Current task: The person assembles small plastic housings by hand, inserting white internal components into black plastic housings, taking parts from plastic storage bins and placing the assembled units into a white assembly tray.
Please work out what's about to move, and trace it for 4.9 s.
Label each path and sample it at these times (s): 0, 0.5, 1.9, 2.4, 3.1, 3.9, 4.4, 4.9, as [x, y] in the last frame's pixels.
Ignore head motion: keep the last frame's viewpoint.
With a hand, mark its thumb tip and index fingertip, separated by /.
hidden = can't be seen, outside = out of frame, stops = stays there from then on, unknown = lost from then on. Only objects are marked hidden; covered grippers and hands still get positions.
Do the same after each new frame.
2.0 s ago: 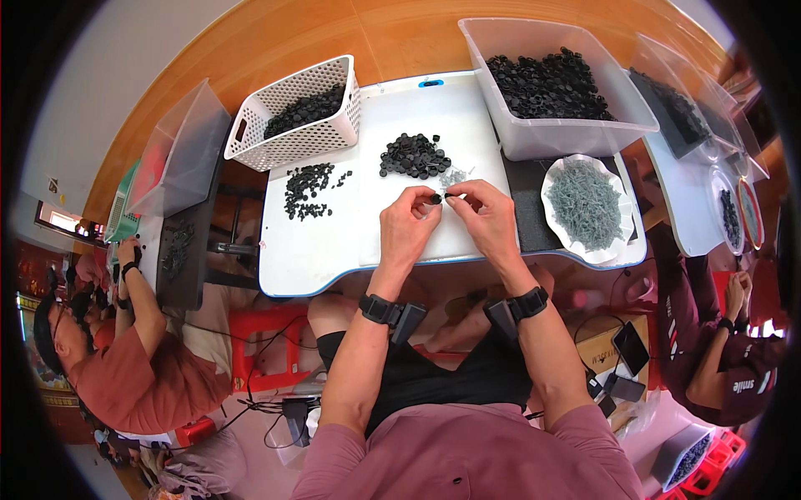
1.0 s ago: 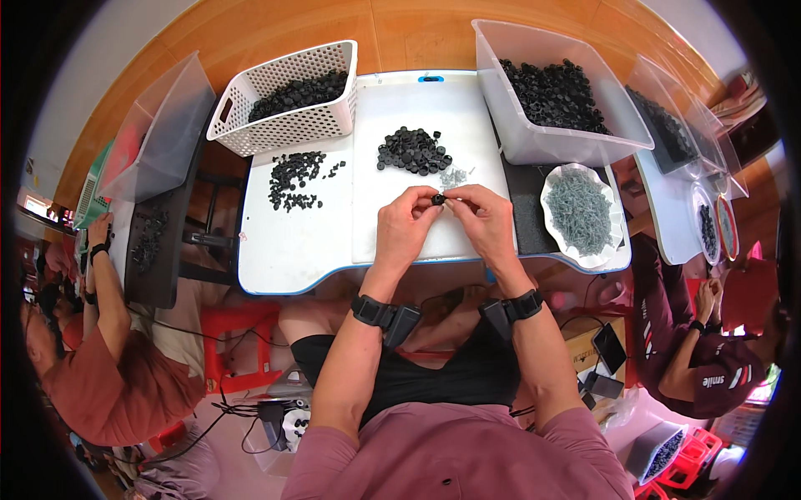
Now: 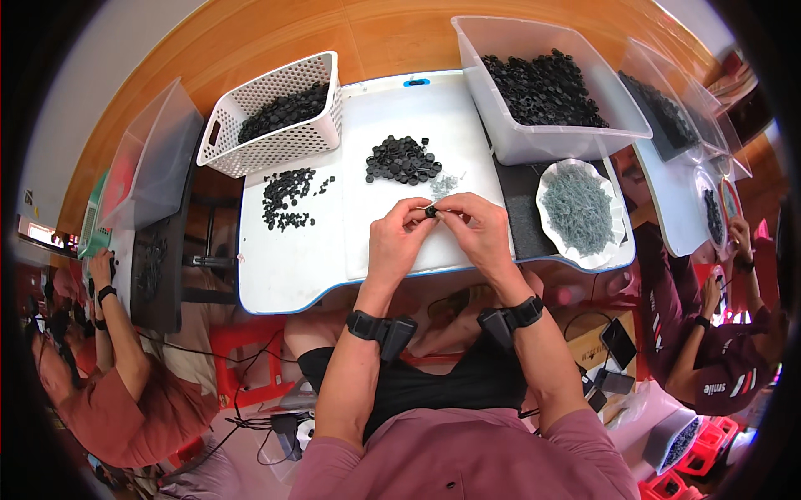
black plastic housing: [431, 211] [432, 211] [428, 210] [420, 201] [419, 199] hidden hidden hidden
left hand: [433, 220]/[427, 204] [436, 219]/[429, 207] [435, 216]/[432, 207] [429, 205]/[421, 194] [428, 203]/[421, 192] [318, 96]/[297, 77] [381, 185]/[361, 174] [425, 213]/[417, 200]
right hand: [443, 211]/[440, 203] [445, 212]/[441, 205] [466, 193]/[465, 186] [436, 169]/[434, 163] [452, 175]/[451, 172] [468, 194]/[463, 189] stops

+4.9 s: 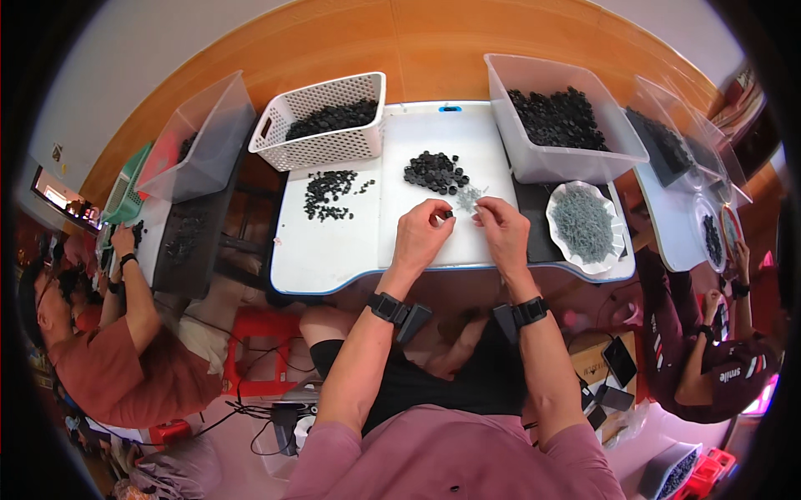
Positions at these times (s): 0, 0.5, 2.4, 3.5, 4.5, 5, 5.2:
small black plastic insert: [447, 215] [452, 220] [468, 213] hidden hidden hidden hidden
thin grey plastic pin: [474, 207] [459, 219] [467, 210] [473, 210] hidden hidden hidden
left hand: [451, 220]/[445, 208] [456, 227]/[451, 216] [457, 222]/[451, 203] [466, 221]/[459, 209] stops
right hand: [484, 209]/[480, 202] [468, 220]/[466, 214] [471, 218]/[468, 210] stops

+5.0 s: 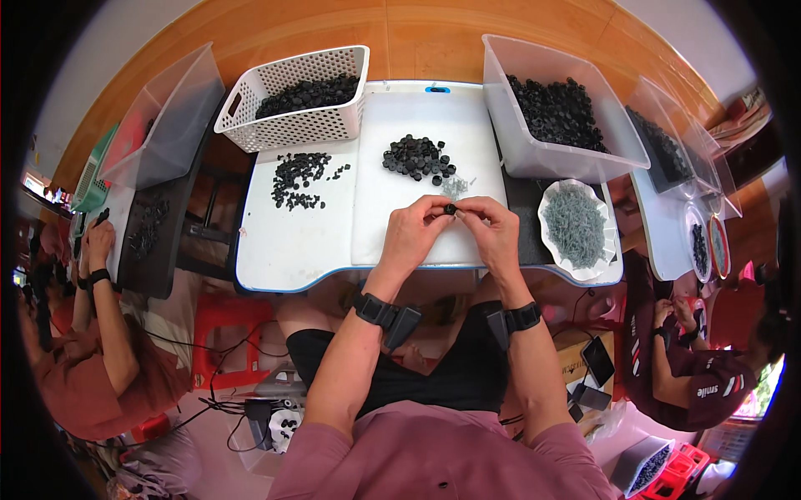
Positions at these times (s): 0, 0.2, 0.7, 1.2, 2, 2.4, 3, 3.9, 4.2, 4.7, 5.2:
black plastic housing: [449, 209] [449, 210] [447, 213] [447, 208] [432, 203] [427, 195] [418, 184] hidden hidden hidden hidden
small black plastic insert: hidden hidden hidden hidden hidden hidden hidden hidden [404, 185] [423, 197] [433, 197]
left hand: [450, 218]/[446, 201] [450, 218]/[446, 203] [448, 218]/[445, 206] [445, 216]/[444, 200] [436, 207]/[437, 199] [430, 200]/[428, 187] [418, 188]/[415, 177] [408, 185]/[408, 173] [409, 191]/[406, 179] [427, 201]/[424, 191] [431, 203]/[429, 191]
right hand: [461, 213]/[458, 204] [461, 213]/[458, 204] [460, 215]/[456, 208] [455, 214]/[456, 202] [470, 206]/[472, 200] [478, 195]/[479, 183] [485, 183]/[484, 180] [474, 180]/[472, 177] [472, 180]/[470, 177] [471, 183]/[469, 176] [447, 197]/[443, 193]

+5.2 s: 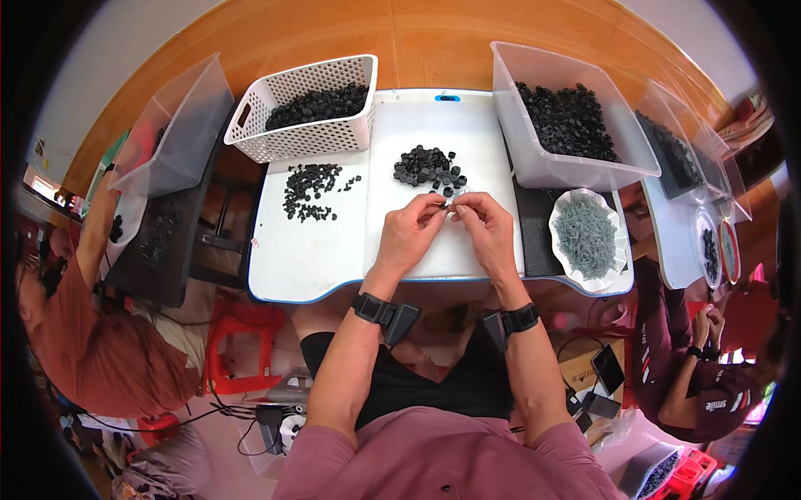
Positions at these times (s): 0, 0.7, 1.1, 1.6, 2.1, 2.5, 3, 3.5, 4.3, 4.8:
black plastic housing: hidden hidden hidden hidden hidden hidden hidden hidden [428, 195] [442, 207]
thin grey plastic pin: [452, 207] [451, 213] [449, 212] [449, 212] [450, 209] [451, 206] [459, 198] [464, 194] [463, 196] [455, 205]
left hand: [443, 213]/[440, 201] [445, 217]/[439, 206] [445, 220]/[441, 206] [444, 218]/[442, 206] [445, 219]/[442, 207] [445, 216]/[442, 204] [435, 209]/[436, 194] [428, 186]/[434, 179] [437, 197]/[433, 181] [444, 214]/[437, 200]
right hand: [459, 208]/[455, 203] [456, 213]/[452, 208] [456, 212]/[453, 206] [456, 212]/[455, 208] [453, 213]/[454, 211] [457, 209]/[456, 206] [461, 204]/[460, 195] [467, 199]/[468, 190] [465, 201]/[465, 192] [457, 209]/[456, 199]

